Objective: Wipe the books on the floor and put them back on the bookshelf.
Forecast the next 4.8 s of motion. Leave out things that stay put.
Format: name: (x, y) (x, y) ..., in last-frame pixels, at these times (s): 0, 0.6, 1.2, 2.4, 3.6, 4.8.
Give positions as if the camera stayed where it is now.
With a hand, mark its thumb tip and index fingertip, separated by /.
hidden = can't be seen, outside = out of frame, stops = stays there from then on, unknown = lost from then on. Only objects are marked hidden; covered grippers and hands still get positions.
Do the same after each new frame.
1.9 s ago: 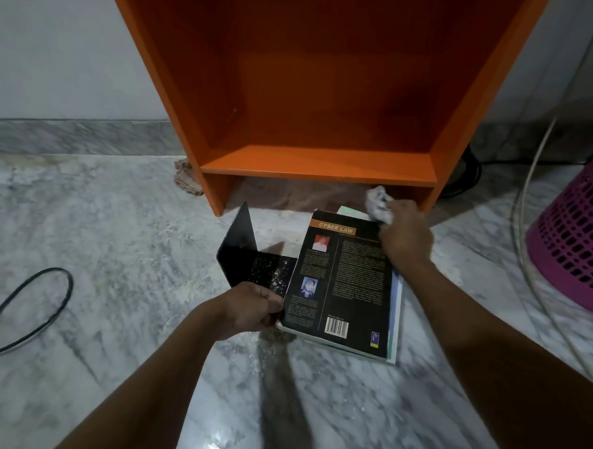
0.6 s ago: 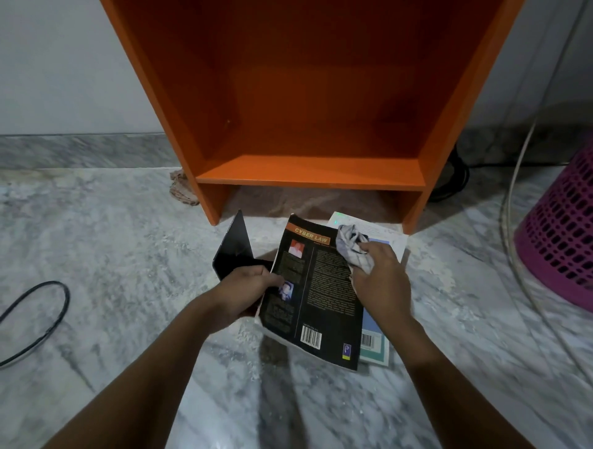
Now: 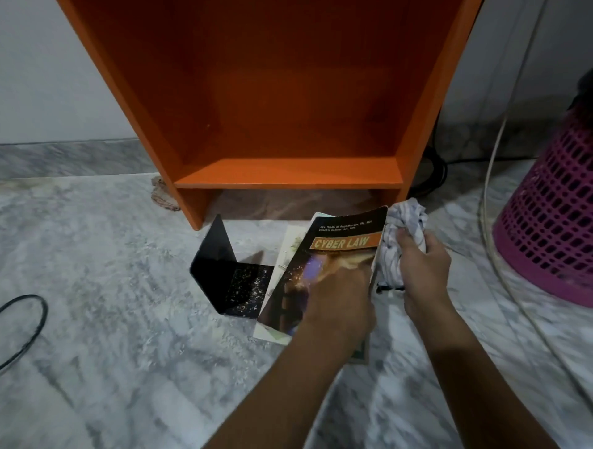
white striped cloth: (400, 239) (309, 294) (363, 210) (327, 213) (303, 231) (344, 138)
black Cyber Law book: (320, 273) (322, 288) (318, 289) (310, 308) (316, 312) (283, 201)
left hand: (368, 296)/(370, 274) (266, 292)/(265, 297) (266, 299)/(260, 306) (262, 309)/(262, 319) (270, 308)/(262, 319) (276, 188)/(282, 186)
right hand: (401, 229)/(399, 225) (318, 320)/(310, 288) (372, 232)/(371, 207) (332, 235)/(336, 211) (323, 250)/(306, 223) (348, 162)/(348, 127)

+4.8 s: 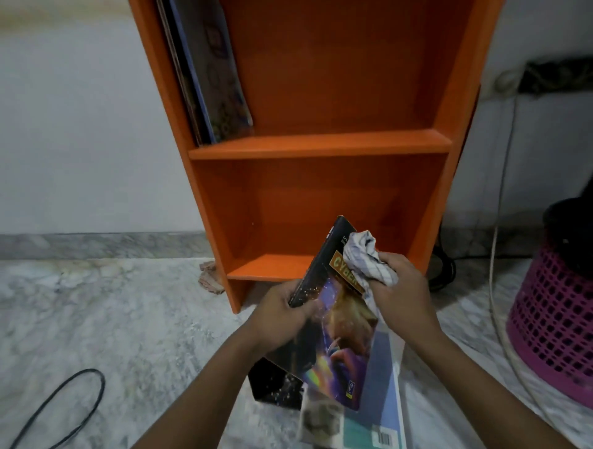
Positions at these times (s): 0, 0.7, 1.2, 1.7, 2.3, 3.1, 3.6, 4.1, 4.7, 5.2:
white striped cloth: (367, 261) (311, 16) (313, 30) (319, 31) (316, 120) (345, 426) (382, 331) (345, 330) (344, 309) (376, 338)
black Cyber Law book: (332, 317) (198, 2) (226, 50) (219, 57) (210, 48) hidden hidden hidden hidden hidden
blue and green kolam hias book: (366, 403) (366, 403) (366, 403) (366, 403) (366, 403) (351, 381) (345, 376) (347, 382) stops
left hand: (320, 298)/(324, 296) (214, 61)/(212, 52) (238, 110)/(202, 49) (239, 100)/(222, 49) (275, 135)/(278, 139) (314, 413)/(313, 418) (314, 418)/(306, 420) (310, 416)/(306, 418) (302, 411)/(305, 424) (309, 403)/(312, 424)
right hand: (371, 278)/(369, 254) (301, 5)/outside (306, 23)/(304, 8) (312, 25)/(310, 13) (306, 118)/(319, 94) (364, 446)/(347, 413) (397, 345)/(386, 326) (362, 345)/(350, 323) (353, 325)/(349, 306) (381, 353)/(380, 337)

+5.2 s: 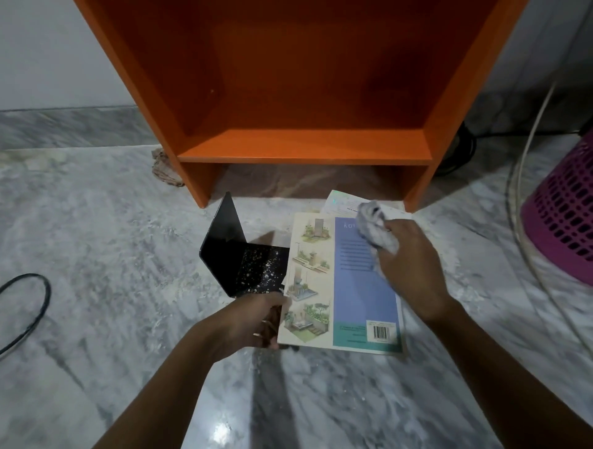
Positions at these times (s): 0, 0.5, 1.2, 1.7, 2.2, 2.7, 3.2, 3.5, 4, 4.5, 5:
white striped cloth: (374, 229) (373, 235) (422, 249) (319, 321) (370, 199) (324, 198) (299, 237) (305, 276) (316, 245) (320, 241) (422, 197)
blue and green kolam hias book: (341, 281) (325, 253) (347, 258) (344, 255) (343, 263) (343, 265) (347, 263) (355, 253) (382, 235) (368, 249) (362, 252)
left hand: (291, 302)/(294, 322) (302, 231)/(306, 254) (404, 294)/(392, 288) (291, 269)/(292, 277) (294, 274)/(301, 267) (293, 277)/(302, 265) (284, 262)/(298, 272) (292, 266)/(297, 273) (285, 236)/(295, 247) (305, 251)/(310, 243) (305, 252)/(304, 251)
right hand: (380, 245)/(380, 228) (372, 236)/(374, 228) (418, 234)/(413, 237) (349, 329)/(320, 310) (380, 219)/(377, 193) (342, 215)/(330, 189) (322, 258)/(304, 231) (334, 282)/(300, 254) (337, 259)/(320, 236) (343, 257)/(323, 230) (406, 204)/(427, 198)

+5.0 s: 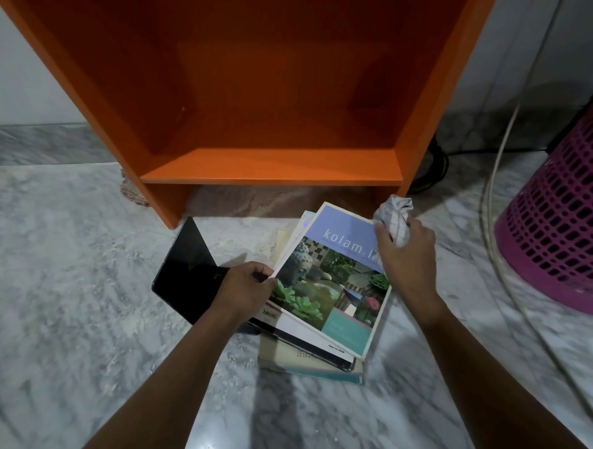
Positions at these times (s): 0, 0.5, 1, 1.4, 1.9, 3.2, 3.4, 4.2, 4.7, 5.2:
white striped cloth: (395, 218) (358, 233) (368, 234) (341, 49) hidden outside outside (321, 282) (273, 263) (249, 308)
blue and green kolam hias book: (334, 278) (313, 302) (317, 301) (210, 52) hidden outside outside hidden hidden hidden
white Allah book: (301, 331) (301, 331) (301, 331) (301, 331) (301, 331) (301, 331) (301, 331) (318, 287) (318, 287) (320, 282)
left hand: (275, 277)/(274, 277) (275, 284)/(254, 293) (291, 261)/(287, 270) (190, 17)/(184, 42) unknown
right hand: (379, 226)/(400, 219) (360, 252)/(365, 231) (366, 252)/(371, 231) (325, 80)/outside unknown

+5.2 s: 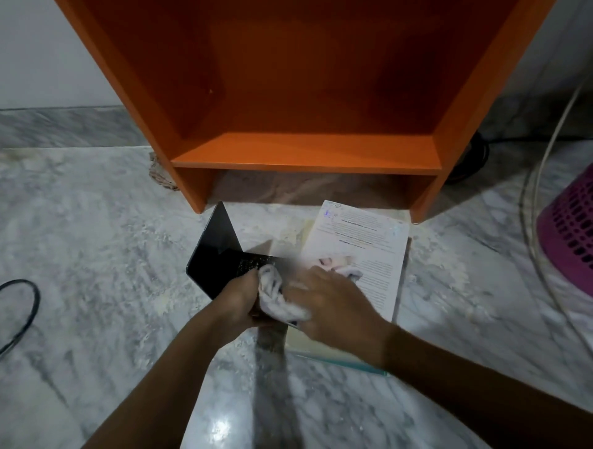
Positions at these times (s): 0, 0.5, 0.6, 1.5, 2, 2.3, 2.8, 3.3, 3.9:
white striped cloth: (277, 295) (407, 208) (407, 212) (409, 230) (343, 272) (324, 272) (265, 340) (354, 196) (363, 231)
white Allah book: (352, 273) (342, 278) (340, 279) (327, 263) (323, 285) (319, 283) (329, 278) (330, 288) (328, 287)
left hand: (268, 276)/(280, 287) (301, 275)/(293, 295) (307, 276)/(290, 295) (387, 291)/(373, 266) (285, 260)/(282, 250) (266, 280)/(271, 303) (253, 268)/(271, 286) (281, 281)/(279, 299) (298, 255)/(296, 269)
right hand: (296, 313)/(283, 298) (401, 219)/(406, 214) (401, 218)/(406, 213) (399, 216)/(391, 223) (347, 295)/(348, 278) (339, 303)/(331, 276) (295, 349)/(266, 326) (356, 212)/(359, 196) (359, 251)/(364, 231)

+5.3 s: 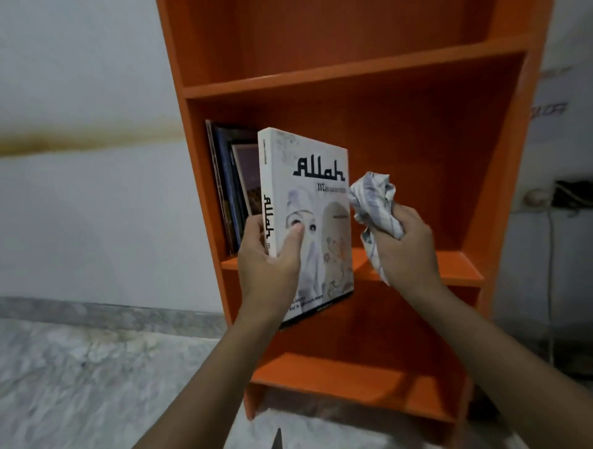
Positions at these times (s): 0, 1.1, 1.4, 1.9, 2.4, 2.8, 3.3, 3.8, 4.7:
white striped cloth: (374, 211) (353, 190) (356, 241) (383, 448) outside (389, 438) outside outside outside
white Allah book: (308, 225) (268, 196) (271, 190) (271, 190) hidden hidden hidden hidden hidden
left hand: (301, 224)/(294, 224) (287, 212)/(255, 166) (300, 231)/(296, 227) outside outside outside outside outside outside
right hand: (370, 221)/(362, 208) (347, 187)/(340, 184) (350, 247)/(342, 239) outside/(380, 421) outside outside outside outside outside

